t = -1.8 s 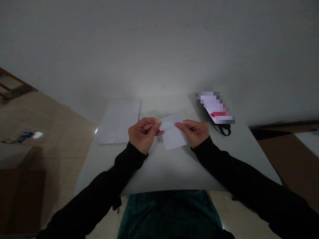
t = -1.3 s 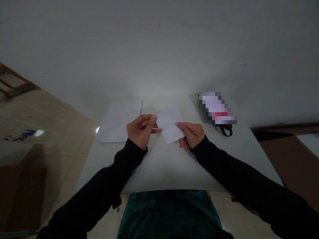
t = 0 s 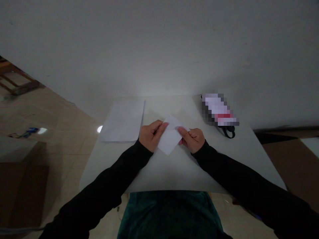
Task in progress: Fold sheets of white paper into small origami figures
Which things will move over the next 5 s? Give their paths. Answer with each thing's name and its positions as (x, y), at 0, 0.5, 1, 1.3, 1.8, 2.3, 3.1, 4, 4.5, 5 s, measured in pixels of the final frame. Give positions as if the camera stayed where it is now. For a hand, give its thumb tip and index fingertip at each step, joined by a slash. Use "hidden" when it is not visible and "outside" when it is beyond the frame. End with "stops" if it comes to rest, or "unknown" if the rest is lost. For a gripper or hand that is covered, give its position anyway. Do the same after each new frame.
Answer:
folded white paper: (170, 135) (170, 126) (173, 127) (172, 124) (177, 119) (176, 118) (174, 116) (173, 134) (171, 145) (168, 140)
left hand: (167, 125)/(165, 133) (166, 122)/(163, 121) (164, 120)/(163, 129) (157, 117)/(153, 107) (171, 132)/(169, 120) (171, 132)/(172, 123) (170, 130)/(168, 121) (163, 136)/(165, 125) (161, 160)/(170, 156) (170, 156)/(168, 161)
right hand: (178, 128)/(181, 145) (181, 126)/(184, 141) (181, 127)/(185, 141) (183, 124)/(186, 139) (178, 130)/(178, 144) (184, 123)/(177, 135) (178, 133)/(174, 130) (179, 143)/(176, 144) (186, 158)/(179, 156) (183, 148)/(185, 151)

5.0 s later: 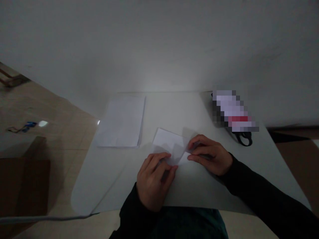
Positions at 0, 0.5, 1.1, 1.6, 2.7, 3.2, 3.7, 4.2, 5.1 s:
left hand: (174, 167)/(173, 173) (173, 163)/(172, 168) (172, 163)/(176, 158) (170, 160)/(174, 156) (172, 163)/(178, 159) stops
right hand: (190, 158)/(192, 161) (184, 147)/(187, 154) (182, 145)/(186, 152) stops

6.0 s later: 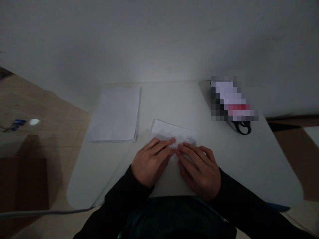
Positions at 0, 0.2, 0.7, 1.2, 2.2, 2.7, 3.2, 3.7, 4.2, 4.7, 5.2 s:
folded white paper: (175, 137) (176, 138) (177, 138) (178, 138) (173, 141) (171, 142) (170, 145) (168, 156) (165, 166) (168, 160) (170, 158)
left hand: (172, 156)/(175, 154) (172, 156)/(175, 154) (172, 156)/(175, 154) (166, 155)/(177, 153) (161, 161)/(174, 153) (158, 172)/(173, 163) (160, 174)/(173, 168) (158, 194)/(168, 177) (156, 196)/(167, 186) (167, 166)/(166, 167) (166, 162)/(162, 163)
right hand: (182, 161)/(176, 153) (182, 161)/(177, 152) (183, 161)/(179, 152) (187, 158)/(182, 154) (192, 159)/(182, 155) (190, 163)/(179, 157) (173, 152)/(179, 140) (178, 163)/(177, 164) (178, 169)/(176, 169) (177, 171)/(173, 171) (179, 172)/(171, 174)

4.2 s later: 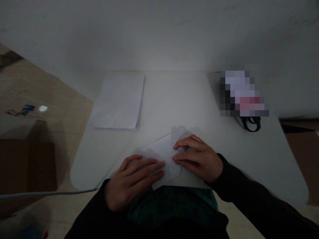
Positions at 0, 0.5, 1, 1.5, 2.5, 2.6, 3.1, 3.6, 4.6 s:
folded white paper: (164, 156) (168, 151) (170, 149) (169, 149) (167, 150) (167, 150) (164, 149) (164, 150) (165, 152)
left hand: (154, 184)/(165, 175) (167, 156)/(165, 158) (166, 152)/(162, 153) (163, 153)/(159, 155) (162, 152)/(157, 151) (162, 151)/(158, 149) (163, 183)/(171, 177) (164, 189)/(173, 176) (156, 174)/(156, 159)
right hand: (178, 160)/(175, 160) (177, 161)/(172, 162) (179, 163)/(170, 164) (180, 164)/(172, 163) (177, 160)/(165, 158) stops

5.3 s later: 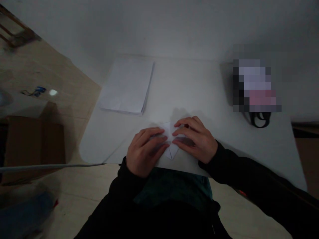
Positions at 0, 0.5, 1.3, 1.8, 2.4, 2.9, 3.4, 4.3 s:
folded white paper: (170, 137) (171, 135) (173, 132) (174, 131) (175, 129) (175, 130) (176, 129) (172, 130)
left hand: (168, 147)/(169, 139) (168, 145)/(168, 134) (173, 142)/(167, 119) (171, 141)/(170, 123) (170, 143)/(171, 139) (170, 136)/(169, 131) (171, 136)/(177, 126) (181, 149)/(178, 133)
right hand: (175, 140)/(174, 136) (175, 140)/(178, 117) (179, 136)/(180, 119) (181, 133)/(181, 128) (185, 128)/(183, 115) (183, 128)/(181, 117) (185, 131)/(181, 133) (179, 144)/(173, 142)

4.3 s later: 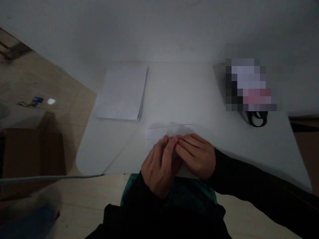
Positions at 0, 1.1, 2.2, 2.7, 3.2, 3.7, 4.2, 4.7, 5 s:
folded white paper: (169, 135) (168, 139) (165, 151) (175, 146) (174, 141) (177, 138) stops
left hand: (180, 154)/(176, 138) (196, 174)/(184, 142) (142, 158)/(131, 138) (170, 165)/(174, 152) (165, 158)/(170, 152) (166, 145)/(168, 137) (174, 144)/(170, 131) (174, 143)/(171, 131) (172, 142)/(172, 133)
right hand: (177, 150)/(172, 148) (199, 145)/(189, 139) (218, 156)/(213, 154) (191, 155)/(183, 150) (197, 151)/(189, 149) (197, 143)/(202, 145) (197, 140)/(202, 144) (185, 157)/(178, 151) (185, 156)/(177, 147)

